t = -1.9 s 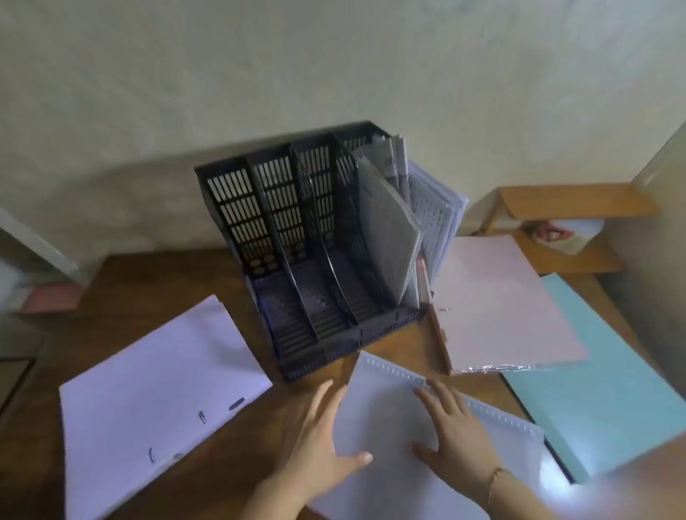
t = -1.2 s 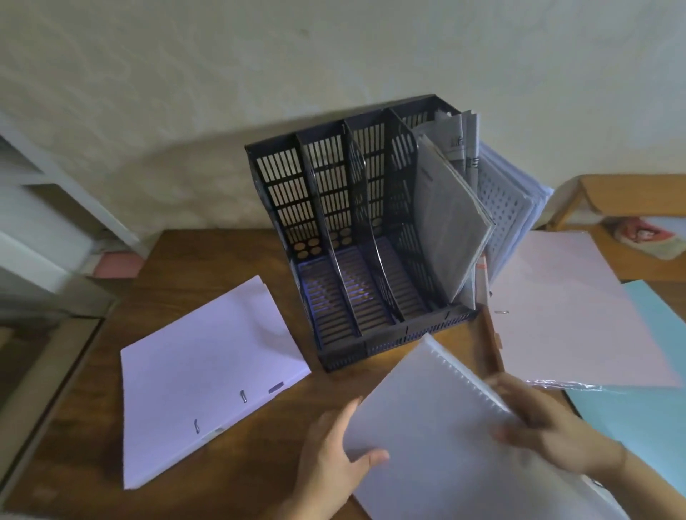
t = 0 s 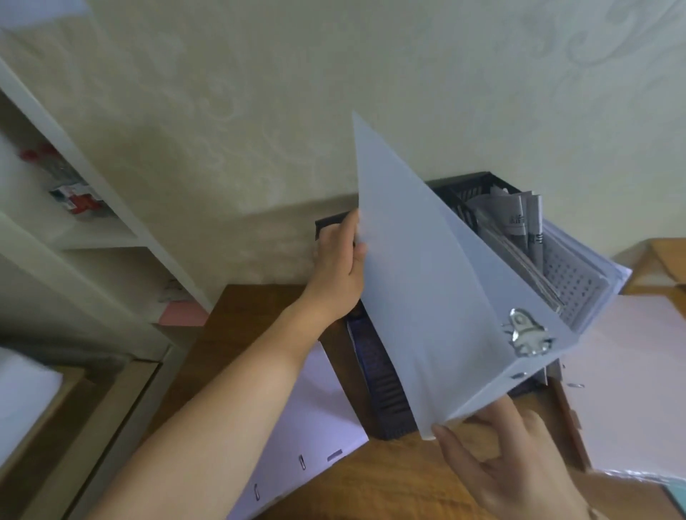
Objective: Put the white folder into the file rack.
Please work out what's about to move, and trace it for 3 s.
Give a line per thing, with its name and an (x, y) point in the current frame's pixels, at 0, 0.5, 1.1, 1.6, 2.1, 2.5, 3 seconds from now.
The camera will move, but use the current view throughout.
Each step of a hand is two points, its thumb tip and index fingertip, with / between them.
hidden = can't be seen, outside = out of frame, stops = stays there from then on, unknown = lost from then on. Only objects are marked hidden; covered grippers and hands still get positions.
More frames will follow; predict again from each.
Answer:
white translucent folder: (439, 295) (398, 295) (383, 308) (369, 327) (369, 335) (371, 342) (376, 321)
left hand: (358, 242)/(360, 211) (351, 246)/(347, 204) (343, 247)/(339, 209) (342, 245)/(352, 232) (359, 299)/(365, 299) (354, 308)/(366, 299) (241, 357)/(236, 330)
right hand: (433, 442)/(439, 382) (404, 410)/(418, 341) (377, 425)/(393, 362) (381, 423)/(382, 372) (375, 418)/(385, 375) (390, 438)/(392, 395) (405, 471)/(399, 452)

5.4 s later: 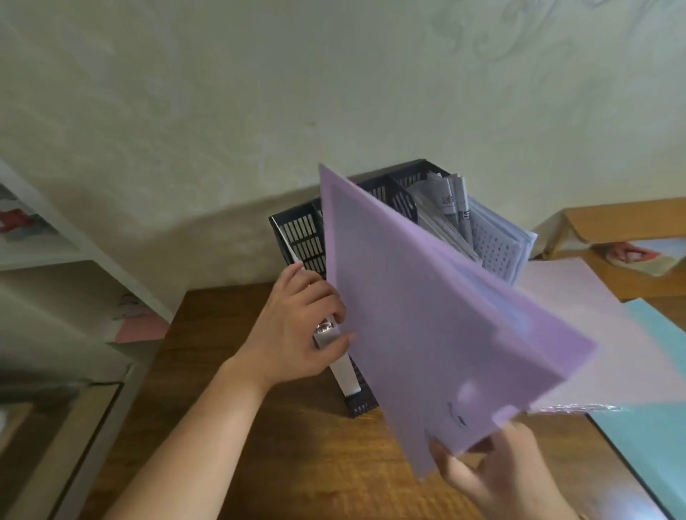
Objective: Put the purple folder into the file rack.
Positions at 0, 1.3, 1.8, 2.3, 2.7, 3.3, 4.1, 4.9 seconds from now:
white translucent folder: hidden (328, 350) (321, 346) (312, 339) (292, 263) (300, 340) (298, 257) (309, 323)
purple folder: hidden (329, 260) (329, 267) (322, 285) (322, 292) (314, 301) (320, 304) (327, 312)
black plastic file rack: (375, 257) (375, 257) (375, 257) (375, 257) (375, 257) (372, 280) (388, 289) (378, 298)

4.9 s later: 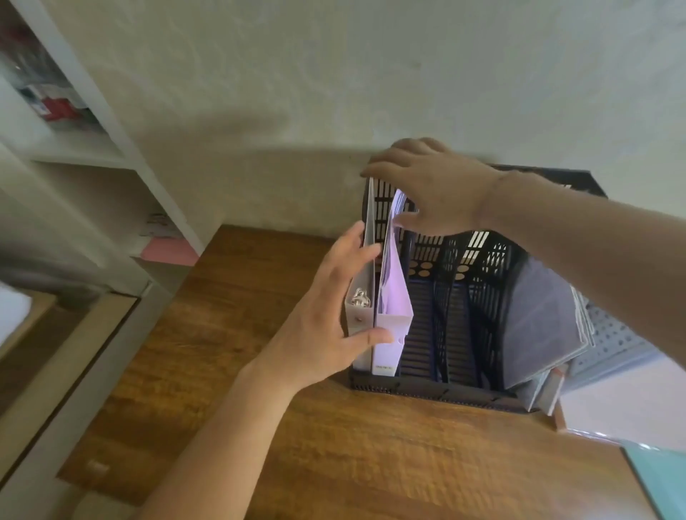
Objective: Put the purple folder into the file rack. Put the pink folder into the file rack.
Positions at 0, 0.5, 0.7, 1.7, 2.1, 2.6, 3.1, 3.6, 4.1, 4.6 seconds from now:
white translucent folder: (362, 289) (364, 285) (370, 289) (363, 296) (361, 289) (359, 282) (356, 285) (352, 285) (355, 268) (355, 268)
purple folder: (392, 284) (401, 286) (404, 285) (395, 283) (392, 277) (388, 271) (388, 268) (386, 269) (381, 273) (381, 273)
pink folder: (632, 407) (632, 407) (632, 407) (632, 407) (632, 407) (632, 407) (632, 407) (632, 407) (632, 407) (633, 364)
left hand: (391, 333)/(387, 247) (387, 320)/(367, 291) (390, 320)/(399, 253) (384, 319)/(409, 241) (379, 312)/(387, 266) (370, 304)/(373, 272) (365, 311)/(367, 272) (364, 290)/(356, 263) (603, 500)/(631, 498) (600, 400)/(569, 388)
right hand: (392, 217)/(366, 171) (374, 340)/(381, 270) (377, 336)/(388, 233) (376, 336)/(381, 258) (375, 328)/(375, 261) (367, 322)/(367, 258) (366, 322)/(364, 261) (372, 327)/(370, 265) (622, 467)/(637, 425) outside

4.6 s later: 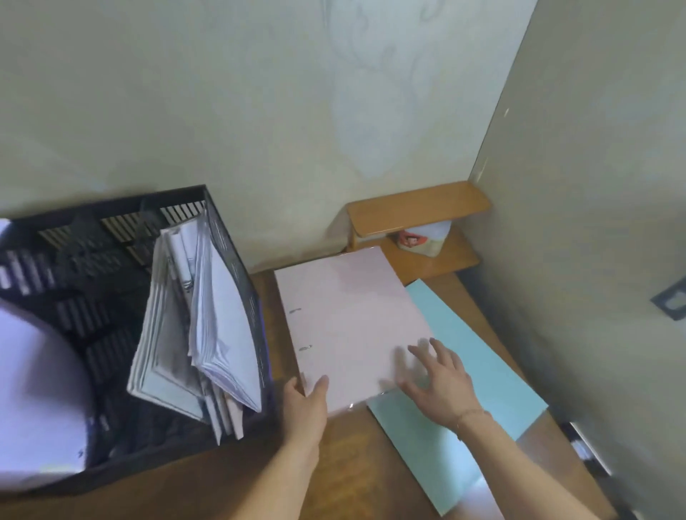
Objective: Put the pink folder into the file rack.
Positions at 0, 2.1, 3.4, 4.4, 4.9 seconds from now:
pink folder: (354, 327) hidden (50, 312) (120, 301) (114, 308)

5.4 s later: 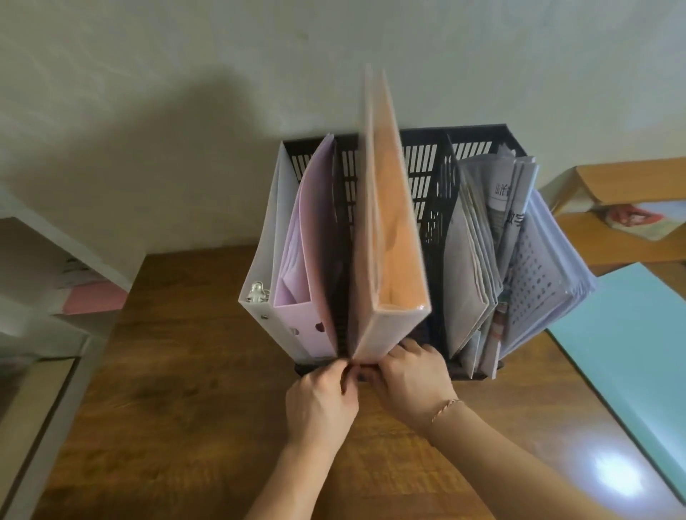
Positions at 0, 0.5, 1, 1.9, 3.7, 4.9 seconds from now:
pink folder: (386, 241) (353, 243) (339, 235) (340, 220) (314, 252) (331, 271)
black plastic file rack: (394, 252) (398, 255) (395, 252) (404, 254) (413, 252) (401, 253)
left hand: (359, 374)/(355, 368) (389, 354)/(361, 364) (381, 345)/(356, 354) (377, 333)/(353, 335) (330, 356)/(299, 328) (298, 350)/(274, 307)
right hand: (366, 373)/(381, 376) (365, 138)/(316, 82) (352, 131)/(385, 112) (358, 115)/(391, 95) (305, 340)/(320, 198) (349, 302)/(359, 227)

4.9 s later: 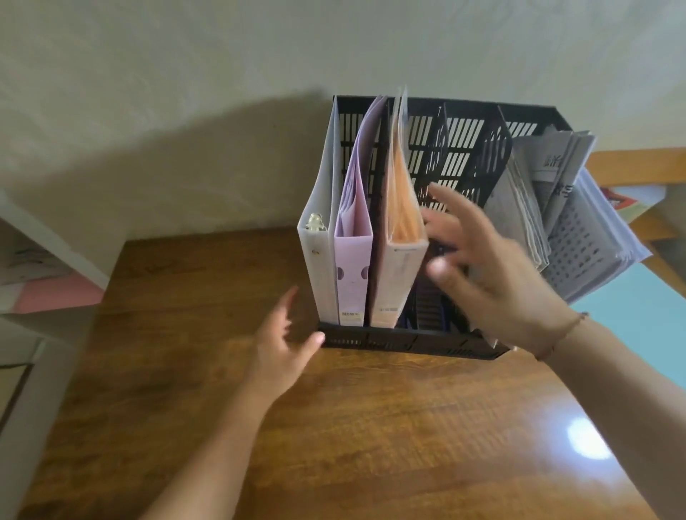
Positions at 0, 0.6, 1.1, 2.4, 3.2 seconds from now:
black plastic file rack: (434, 231) (434, 231) (434, 231) (430, 227) (414, 231)
left hand: (325, 325)/(294, 283) (423, 242)/(416, 195) (418, 228)/(418, 194) (341, 331)/(329, 310) (362, 386)/(330, 369)
right hand: (422, 255)/(429, 180) (400, 119)/(405, 100) (421, 97)/(389, 97) (382, 331)/(392, 312) (493, 388)/(494, 360)

